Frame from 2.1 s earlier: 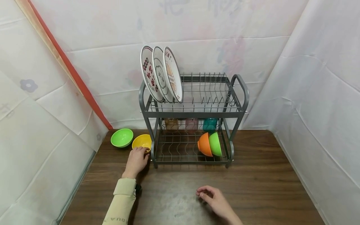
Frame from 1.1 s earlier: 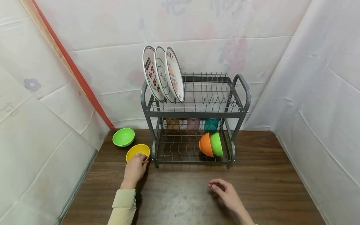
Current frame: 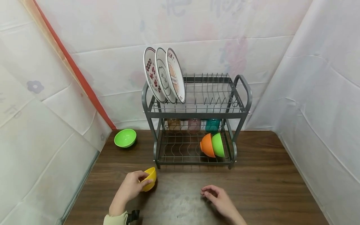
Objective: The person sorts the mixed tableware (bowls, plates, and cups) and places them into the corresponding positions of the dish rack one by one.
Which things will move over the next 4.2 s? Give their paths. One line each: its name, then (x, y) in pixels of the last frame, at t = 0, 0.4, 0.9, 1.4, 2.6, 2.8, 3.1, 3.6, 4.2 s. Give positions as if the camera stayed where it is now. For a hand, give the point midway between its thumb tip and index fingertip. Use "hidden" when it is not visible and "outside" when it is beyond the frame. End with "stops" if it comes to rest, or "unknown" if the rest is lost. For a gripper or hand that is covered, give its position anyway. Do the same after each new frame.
yellow bowl: (148, 179) (162, 188) (180, 197) (181, 204) (191, 185) (193, 180) (193, 170) (193, 149) (198, 145)
left hand: (146, 180) (160, 185) (171, 191) (174, 193) (168, 176) (160, 175) (156, 175) (168, 183) (178, 189)
right hand: (198, 192) (197, 191) (191, 196) (187, 209) (194, 198) (195, 194) (195, 183) (193, 158) (196, 153)

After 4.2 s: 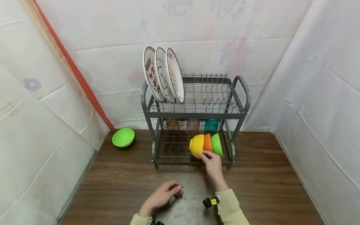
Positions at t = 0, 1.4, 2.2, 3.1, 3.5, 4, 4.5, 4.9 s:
green bowl: (123, 137) (123, 137) (123, 137) (124, 137) (124, 137) (127, 144) (129, 151) (131, 158)
left hand: (176, 189) (173, 188) (144, 170) (124, 144) (124, 145) (127, 152) (132, 160) (135, 167)
right hand: (194, 153) (201, 155) (200, 176) (186, 200) (187, 203) (188, 202) (199, 190) (210, 185)

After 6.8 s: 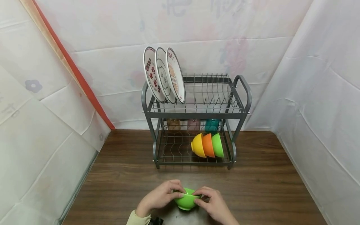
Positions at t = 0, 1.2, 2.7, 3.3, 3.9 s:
green bowl: (187, 199) (188, 199) (185, 146) (188, 145) hidden
left hand: (180, 197) (179, 186) (178, 187) (184, 191) unknown
right hand: (188, 199) (192, 202) (186, 155) (187, 153) unknown

